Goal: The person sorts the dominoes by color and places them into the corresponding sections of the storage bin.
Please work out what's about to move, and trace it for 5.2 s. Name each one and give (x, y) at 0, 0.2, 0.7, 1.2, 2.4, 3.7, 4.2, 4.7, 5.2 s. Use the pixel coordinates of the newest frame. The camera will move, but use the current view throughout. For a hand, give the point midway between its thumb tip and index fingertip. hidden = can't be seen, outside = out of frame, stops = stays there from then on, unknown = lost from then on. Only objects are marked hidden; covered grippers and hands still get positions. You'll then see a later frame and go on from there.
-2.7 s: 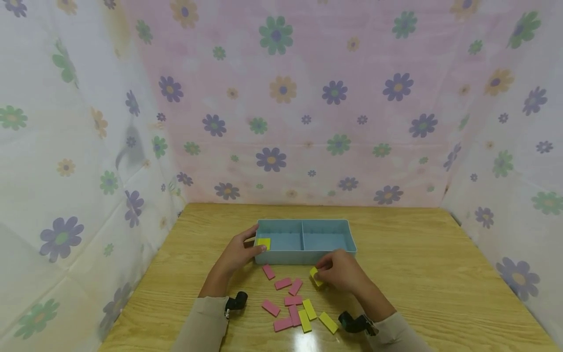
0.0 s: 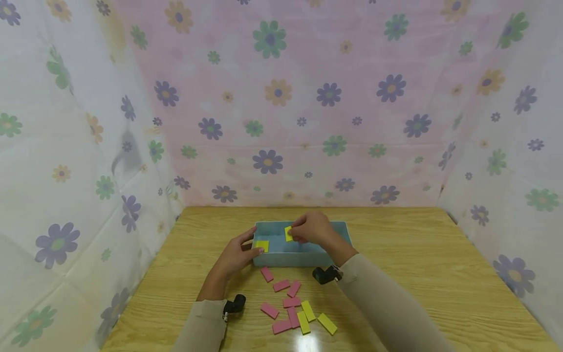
yellow domino: (289, 234) (288, 232) (281, 234) (277, 238) (271, 244) stops
right hand: (294, 232) (292, 231) (285, 234) (285, 241) (280, 237) (274, 226) stops

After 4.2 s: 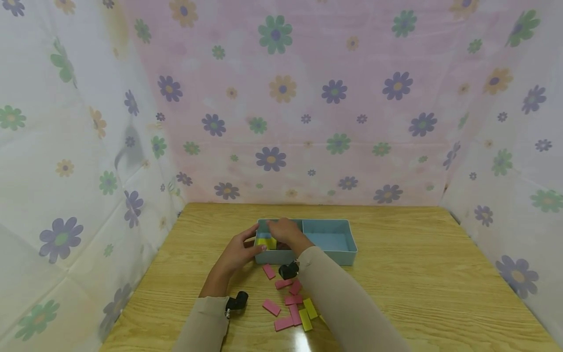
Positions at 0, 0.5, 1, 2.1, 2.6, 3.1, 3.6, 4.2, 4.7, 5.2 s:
yellow domino: (329, 321) (329, 321) (329, 321) (329, 321) (329, 321) (329, 321) (329, 321) (329, 318) (327, 305) (326, 297)
right hand: (277, 225) (277, 225) (278, 228) (307, 250) (321, 266) (327, 286) (334, 306) (333, 316) (332, 304) (329, 299)

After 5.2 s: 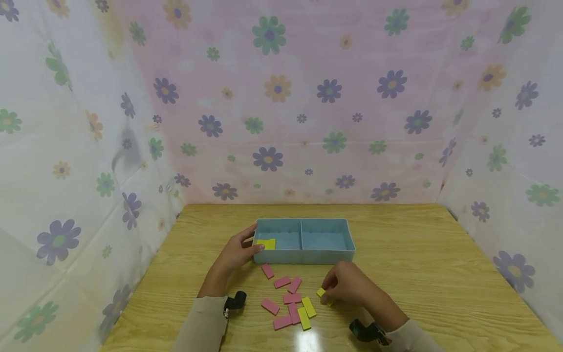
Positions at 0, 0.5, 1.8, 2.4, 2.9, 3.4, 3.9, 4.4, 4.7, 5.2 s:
yellow domino: (324, 295) (323, 295) (326, 292) (322, 274) (317, 263) (311, 250) (305, 239) (296, 232) (293, 230) (291, 229)
right hand: (327, 297) (326, 299) (328, 290) (326, 274) (323, 262) (316, 250) (310, 237) (302, 231) (299, 229) (295, 228)

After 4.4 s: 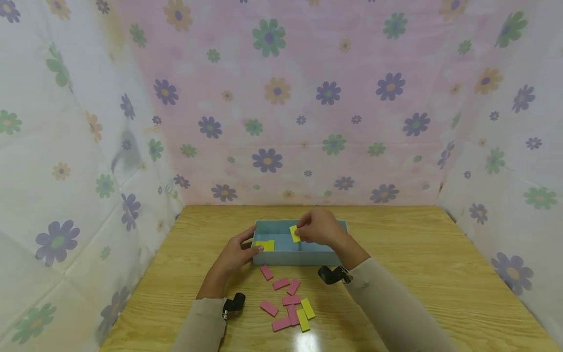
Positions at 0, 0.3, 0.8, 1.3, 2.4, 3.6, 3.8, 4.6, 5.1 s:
yellow domino: (296, 234) (292, 231) (290, 231) (290, 228) (281, 237) (278, 243) stops
right hand: (301, 232) (298, 230) (294, 229) (295, 228) (290, 237) (287, 241) (287, 242) (281, 236) (280, 230)

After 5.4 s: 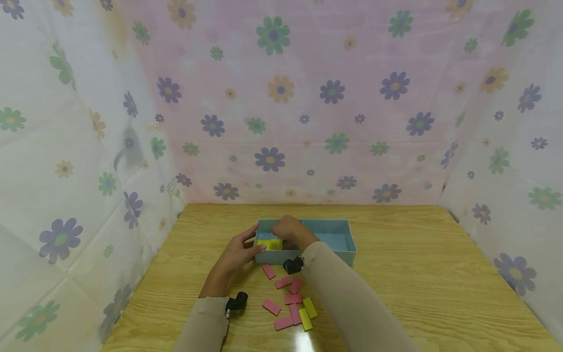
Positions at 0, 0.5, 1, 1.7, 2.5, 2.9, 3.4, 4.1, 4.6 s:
yellow domino: (310, 307) (310, 307) (310, 307) (310, 307) (310, 307) (310, 307) (310, 307) (318, 289) (318, 287)
yellow domino: (305, 319) (305, 319) (305, 319) (305, 319) (305, 319) (305, 319) (306, 318) (313, 295) (313, 293)
right hand: (281, 229) (275, 226) (289, 238) (315, 267) (314, 289) (310, 300) (314, 313) (321, 294) (321, 290)

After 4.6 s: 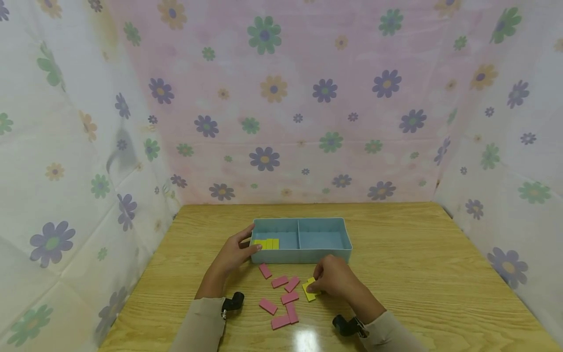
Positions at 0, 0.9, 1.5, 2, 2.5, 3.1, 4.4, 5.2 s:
yellow domino: (314, 286) (312, 283) (311, 276) (307, 260) (304, 249) (297, 237) (281, 233) (282, 238)
right hand: (317, 288) (315, 285) (314, 276) (311, 259) (308, 248) (302, 234) (289, 234) (292, 239)

